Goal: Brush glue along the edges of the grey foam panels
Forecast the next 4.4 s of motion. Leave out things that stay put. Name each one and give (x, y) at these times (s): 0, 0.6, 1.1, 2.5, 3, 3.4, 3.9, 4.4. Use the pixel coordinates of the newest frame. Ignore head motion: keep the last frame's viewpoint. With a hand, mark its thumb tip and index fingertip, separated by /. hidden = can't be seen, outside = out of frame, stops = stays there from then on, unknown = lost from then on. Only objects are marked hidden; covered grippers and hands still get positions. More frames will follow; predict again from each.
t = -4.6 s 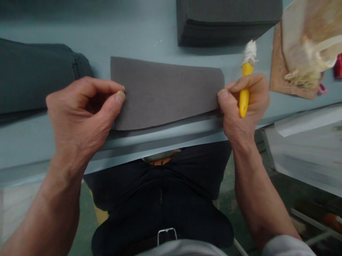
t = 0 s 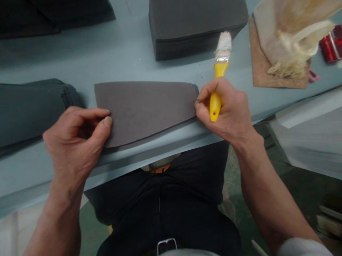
yellow-handled glue brush: (220, 74) (219, 78) (219, 80) (247, 86) (234, 91) (233, 93) (230, 92) (233, 91)
dark grey fabric panel: (27, 112) (27, 112) (27, 112) (27, 112) (27, 112) (27, 112) outside outside
left hand: (108, 119)/(108, 113) (110, 120)/(110, 115) (114, 124)/(111, 114) unknown
right hand: (196, 107)/(198, 103) (196, 103)/(202, 100) (193, 103)/(202, 102) (213, 106)/(218, 105) (207, 107)/(213, 109) (205, 106)/(211, 109) (206, 105)/(210, 108) (208, 104)/(213, 105)

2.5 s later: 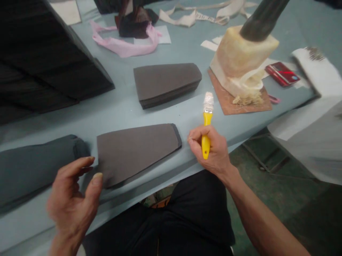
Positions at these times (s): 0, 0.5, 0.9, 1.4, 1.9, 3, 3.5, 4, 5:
yellow-handled glue brush: (207, 124) (199, 128) (198, 129) (197, 128) (199, 127) (11, 167) outside outside (182, 107)
dark grey fabric panel: (32, 167) (32, 167) (32, 167) outside outside outside outside (46, 196) (128, 158)
right hand: (187, 140)/(189, 140) (184, 140)/(188, 142) (182, 140)/(187, 142) (182, 139)/(186, 141) (184, 138)/(189, 138) outside outside outside (168, 120)/(176, 122)

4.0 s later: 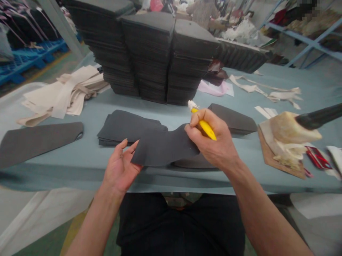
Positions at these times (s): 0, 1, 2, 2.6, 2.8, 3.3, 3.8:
yellow-handled glue brush: (202, 122) (271, 142) (253, 145) (247, 146) stops
dark grey fabric panel: (163, 146) (210, 151) (203, 151) (202, 150) stops
left hand: (132, 141)/(142, 140) (190, 146)/(181, 149) (186, 145)/(177, 149) stops
right hand: (188, 129)/(192, 129) (252, 144)/(260, 147) (234, 147)/(242, 150) (231, 147)/(239, 150) stops

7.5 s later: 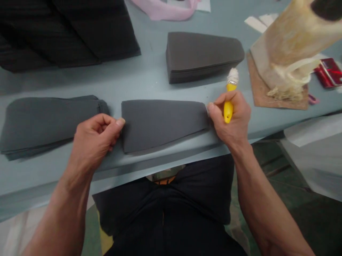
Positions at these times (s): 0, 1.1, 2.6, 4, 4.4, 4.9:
yellow-handled glue brush: (230, 94) (231, 94) (237, 93) outside (220, 6) outside
dark grey fabric panel: (163, 124) (164, 122) (159, 118) stops
left hand: (125, 121)/(115, 131) (135, 153)/(120, 137) (132, 90)/(126, 88) (180, 46)/(184, 53) (180, 46)/(184, 54) (181, 41)/(184, 52)
right hand: (208, 104)/(218, 106) (208, 103)/(216, 106) (216, 102)/(219, 105) outside/(202, 28) outside/(202, 30) outside/(233, 25)

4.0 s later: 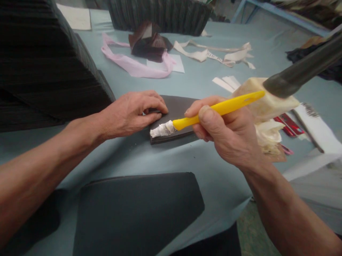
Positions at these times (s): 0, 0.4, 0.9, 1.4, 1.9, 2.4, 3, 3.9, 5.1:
yellow-handled glue brush: (207, 114) (203, 115) (239, 107) (264, 99) (279, 92) (250, 64) (174, 62) (194, 60) (204, 68)
left hand: (162, 117)/(166, 118) (162, 118)/(166, 118) (162, 114)/(166, 117) (167, 113)/(164, 114) (167, 112)/(164, 114) (158, 119)/(164, 119) (149, 125)/(166, 118) (152, 122)/(166, 118) (159, 122)/(164, 120)
right hand: (199, 105)/(185, 123) (192, 109)/(185, 122) (235, 99)/(215, 116) (259, 86)/(243, 104) (270, 76)/(267, 96) (256, 30)/(229, 73) (163, 37)/(165, 74) (180, 39)/(183, 74) (194, 53)/(196, 79)

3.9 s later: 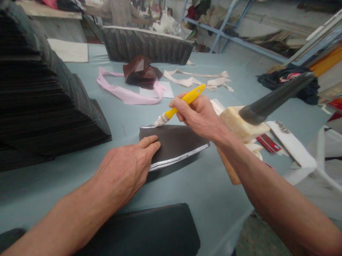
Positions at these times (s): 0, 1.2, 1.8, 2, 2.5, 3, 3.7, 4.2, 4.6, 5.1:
yellow-handled glue brush: (180, 106) (189, 108) (210, 111) (216, 112) (231, 114) (247, 118) (253, 135) (259, 136) (257, 138) (280, 152)
left hand: (146, 155)/(160, 146) (152, 154)/(157, 147) (154, 153)/(157, 144) (152, 154)/(154, 144) (155, 155)/(154, 142) (156, 156)/(153, 142) (156, 156)/(152, 140) (165, 159)/(154, 148) (159, 163)/(153, 141) (156, 167)/(153, 139)
right hand: (167, 95)/(172, 113) (180, 100)/(183, 115) (202, 103)/(202, 117) (209, 105)/(212, 120) (224, 107)/(234, 125) (237, 109)/(235, 124) (247, 130)/(248, 146) (253, 130)/(251, 146) (251, 129)/(249, 148) (279, 142)/(257, 153)

